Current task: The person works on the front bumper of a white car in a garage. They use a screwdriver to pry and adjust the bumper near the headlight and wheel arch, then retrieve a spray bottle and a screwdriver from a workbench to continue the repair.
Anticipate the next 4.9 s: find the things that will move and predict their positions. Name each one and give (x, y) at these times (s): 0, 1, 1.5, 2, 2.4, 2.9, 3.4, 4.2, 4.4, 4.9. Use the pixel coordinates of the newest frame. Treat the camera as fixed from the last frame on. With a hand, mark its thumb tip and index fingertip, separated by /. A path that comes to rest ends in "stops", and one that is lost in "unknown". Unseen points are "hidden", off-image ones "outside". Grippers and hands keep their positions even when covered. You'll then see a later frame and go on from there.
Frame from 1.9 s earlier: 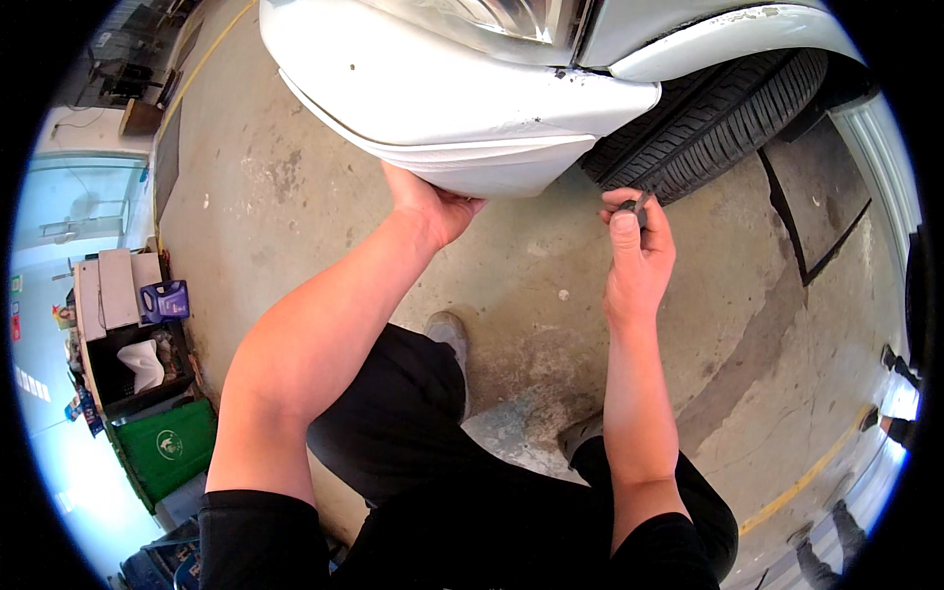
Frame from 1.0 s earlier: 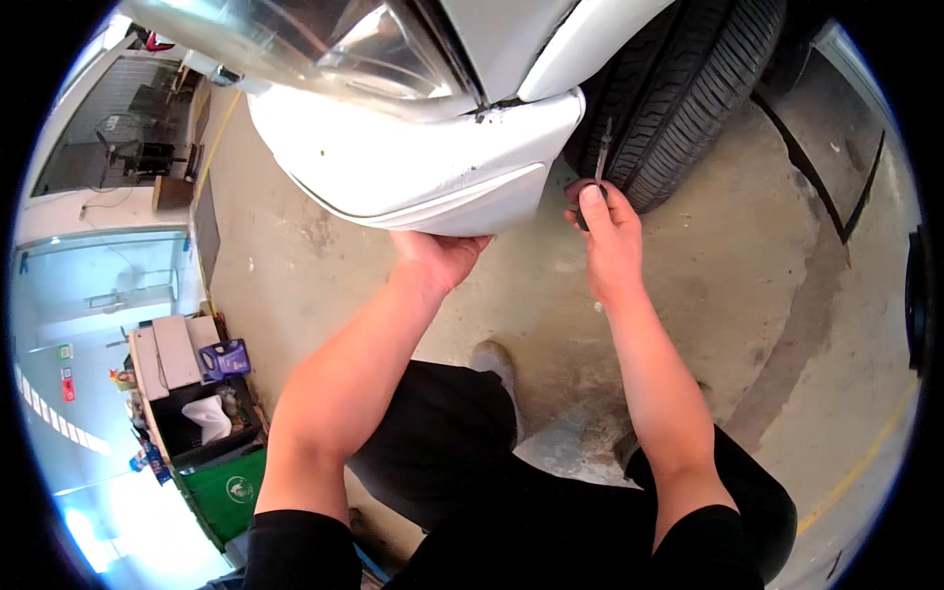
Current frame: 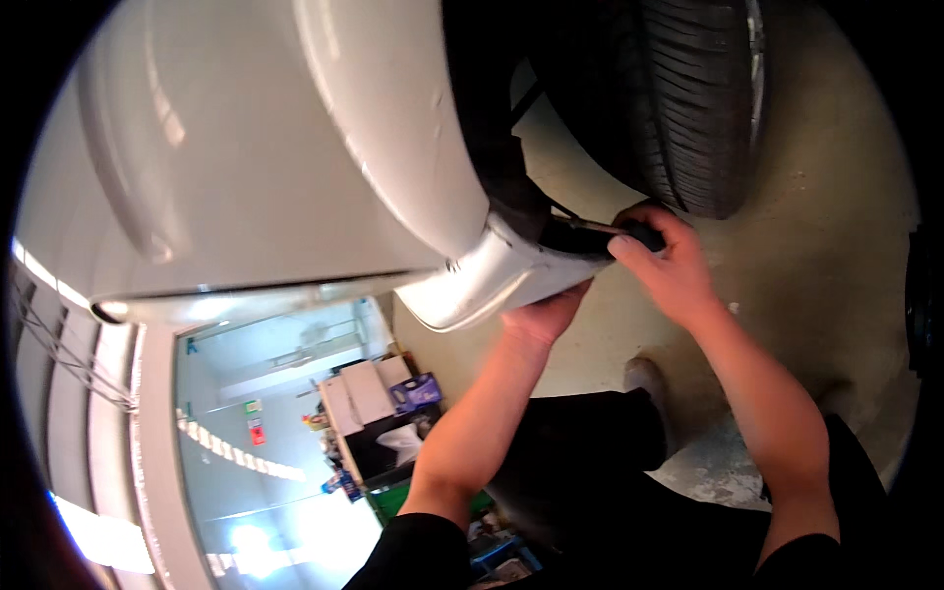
black and green handled screwdriver: (617, 230) (609, 268) (630, 265) (645, 257) (587, 243) (604, 216) (633, 207) (622, 236) (599, 231) (586, 256)
left hand: (512, 243)/(549, 220) (536, 240)/(562, 224) (521, 242)/(555, 223) (508, 250)/(546, 229) (506, 254)/(547, 233) (506, 252)/(552, 230) (504, 247)/(545, 222) (506, 240)/(545, 217) (511, 237)/(547, 217) (527, 246)/(558, 228)
right hand: (611, 242)/(620, 230) (626, 276)/(637, 241) (652, 283)/(668, 252) (635, 285)/(651, 254) (577, 272)/(587, 230) (561, 237)/(548, 193) (545, 235)/(548, 199) (625, 262)/(629, 234) (606, 253)/(605, 224) (610, 260)/(593, 228)

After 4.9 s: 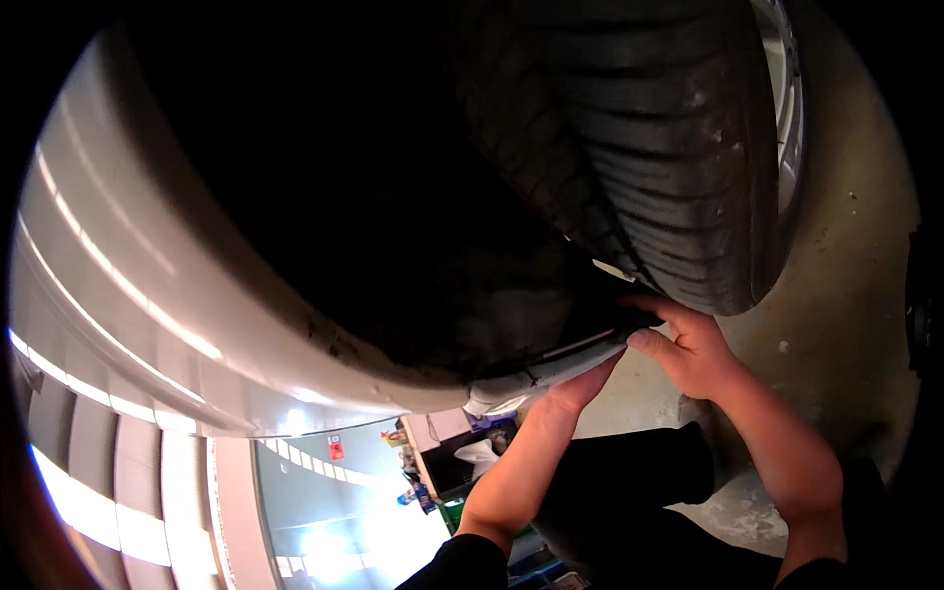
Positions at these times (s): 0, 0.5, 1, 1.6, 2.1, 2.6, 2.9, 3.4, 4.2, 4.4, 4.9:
black and green handled screwdriver: (611, 332) (616, 346) (635, 365) (677, 371) (683, 368) (641, 442) (652, 438) (662, 425) (630, 448) (626, 458) (627, 457)
left hand: (563, 307)/(593, 286) (560, 306)/(591, 285) (565, 308)/(591, 290) (551, 311)/(579, 286) (581, 338)/(609, 323) (670, 453)/(679, 417) (657, 450)/(668, 422) (664, 446)/(676, 422) (669, 452)/(680, 428) (661, 471)/(678, 446) (659, 486)/(687, 455)
right hand: (634, 336)/(619, 301) (641, 352)/(637, 313) (671, 368)/(659, 333) (684, 375)/(684, 338) (688, 383)/(683, 357) (633, 484)/(618, 441) (859, 221)/(857, 227) (852, 154)/(856, 193) (581, 487)/(576, 474) (579, 483)/(583, 470) (591, 459)/(603, 449)

